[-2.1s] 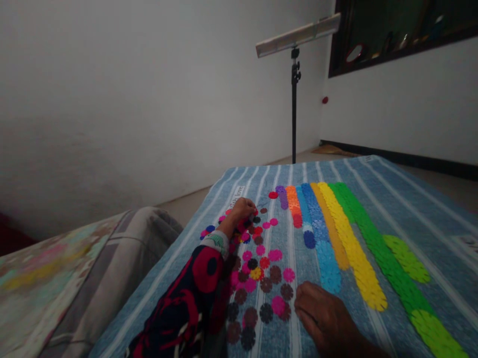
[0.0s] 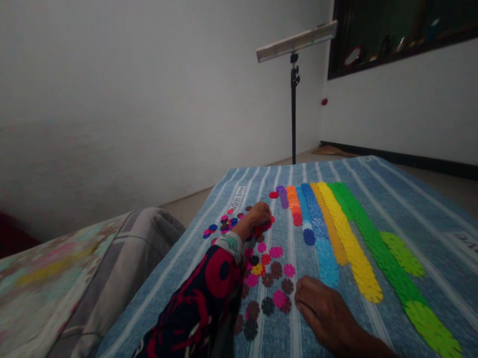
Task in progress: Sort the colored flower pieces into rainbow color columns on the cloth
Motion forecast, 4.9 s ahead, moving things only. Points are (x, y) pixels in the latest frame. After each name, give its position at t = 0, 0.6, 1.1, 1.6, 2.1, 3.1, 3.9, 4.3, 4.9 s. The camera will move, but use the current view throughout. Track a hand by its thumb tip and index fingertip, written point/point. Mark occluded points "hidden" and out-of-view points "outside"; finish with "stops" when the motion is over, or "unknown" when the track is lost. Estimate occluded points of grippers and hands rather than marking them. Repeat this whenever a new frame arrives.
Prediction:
red flower piece: (271, 220) (297, 221) (297, 224) (297, 224) (297, 224) hidden hidden hidden hidden
left hand: (266, 221)/(270, 221) (294, 224)/(295, 222) (284, 218)/(286, 216) (252, 227)/(256, 227) (256, 232)/(259, 230) (291, 227)/(291, 224) (273, 230)/(276, 230) (240, 246)/(244, 246) (246, 246)/(249, 245)

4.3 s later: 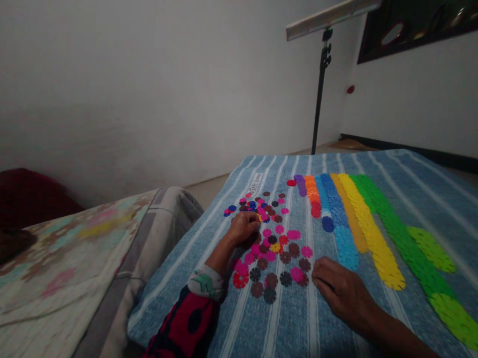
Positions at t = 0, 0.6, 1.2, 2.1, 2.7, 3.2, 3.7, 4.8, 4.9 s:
left hand: (256, 224)/(259, 225) (262, 225)/(264, 225) (264, 223)/(268, 220) (261, 217)/(258, 218) (258, 217)/(258, 219) (256, 215)/(256, 214) (256, 216)/(253, 218) (271, 250)/(272, 248) (272, 250)/(272, 249)

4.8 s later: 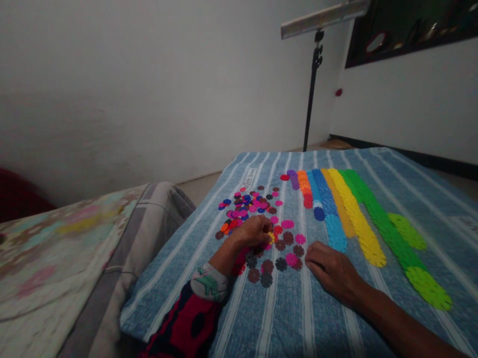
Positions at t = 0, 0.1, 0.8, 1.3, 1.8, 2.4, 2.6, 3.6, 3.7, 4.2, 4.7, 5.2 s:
yellow flower piece: (270, 237) (271, 237) (273, 228) (338, 217) (352, 227) (351, 233) (351, 233) (351, 233) (351, 233) (351, 233) (351, 233) hidden
yellow flower piece: hidden hidden hidden hidden hidden hidden hidden hidden hidden (247, 196) (297, 204) (350, 229)
left hand: (266, 240)/(267, 239) (267, 240)/(267, 238) (276, 231)/(272, 229) (331, 218)/(337, 218) (345, 226)/(353, 228) (312, 213)/(317, 214) (284, 214)/(287, 215) (249, 207)/(250, 206) (249, 207)/(249, 207) (248, 197)/(246, 204) (295, 206)/(294, 207) (347, 222)/(350, 227)
right hand: (309, 260)/(310, 271) (309, 261)/(309, 271) (308, 259)/(308, 269) (304, 256)/(302, 261) (303, 257)/(299, 257) (305, 256)/(300, 260) (307, 258)/(305, 266) (307, 260)/(308, 272) (307, 260)/(308, 272) (307, 260)/(307, 271) (305, 256)/(304, 265) (304, 257)/(300, 260)

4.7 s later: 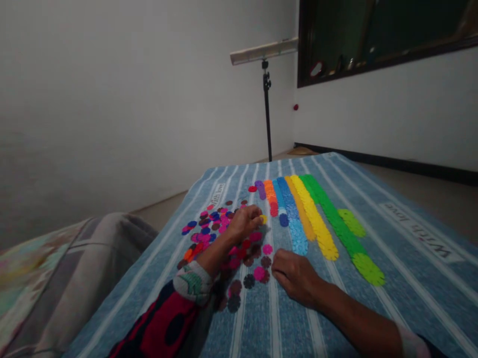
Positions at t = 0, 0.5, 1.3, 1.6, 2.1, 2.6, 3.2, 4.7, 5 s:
yellow flower piece: (263, 219) (312, 234) (315, 242) stops
left hand: (263, 221)/(262, 221) (310, 228)/(313, 231) (250, 228)/(252, 231) (224, 236)/(224, 239) (227, 251)/(229, 254) (230, 253)/(232, 257) (221, 243)/(224, 247) (220, 242)/(224, 244) unknown

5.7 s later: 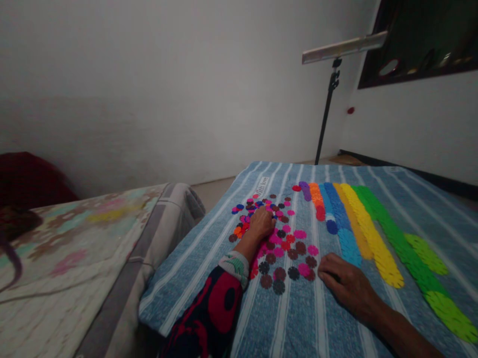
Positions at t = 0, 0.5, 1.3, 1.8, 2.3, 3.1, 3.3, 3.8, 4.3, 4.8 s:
dark blue flower piece: hidden hidden (259, 205) (260, 204) (292, 206) (334, 225) (333, 230) stops
left hand: (274, 220)/(270, 219) (261, 208)/(261, 212) (259, 204)/(255, 206) (260, 205)/(259, 204) (293, 210)/(286, 207) (328, 226)/(333, 224) (324, 226)/(327, 225) (317, 227)/(319, 227) (239, 209)/(238, 208) (241, 209)/(242, 207)

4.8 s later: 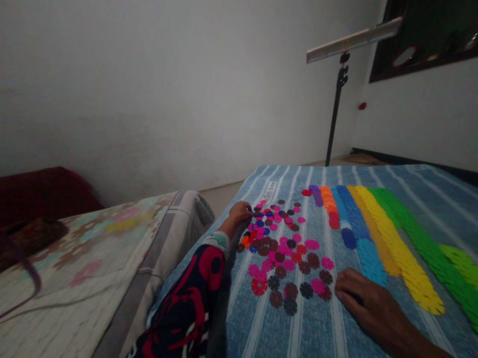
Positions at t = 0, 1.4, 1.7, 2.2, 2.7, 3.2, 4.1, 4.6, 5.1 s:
dark blue flower piece: (249, 214) (277, 209) (338, 233) (350, 234) (350, 238) (352, 247) stops
left hand: (250, 215)/(251, 212) (276, 212)/(275, 211) (336, 231)/(336, 228) (347, 236)/(348, 237) (345, 240)/(347, 239) (325, 234)/(326, 236) (243, 222)/(241, 221) (243, 223)/(240, 221) (236, 224)/(237, 223)

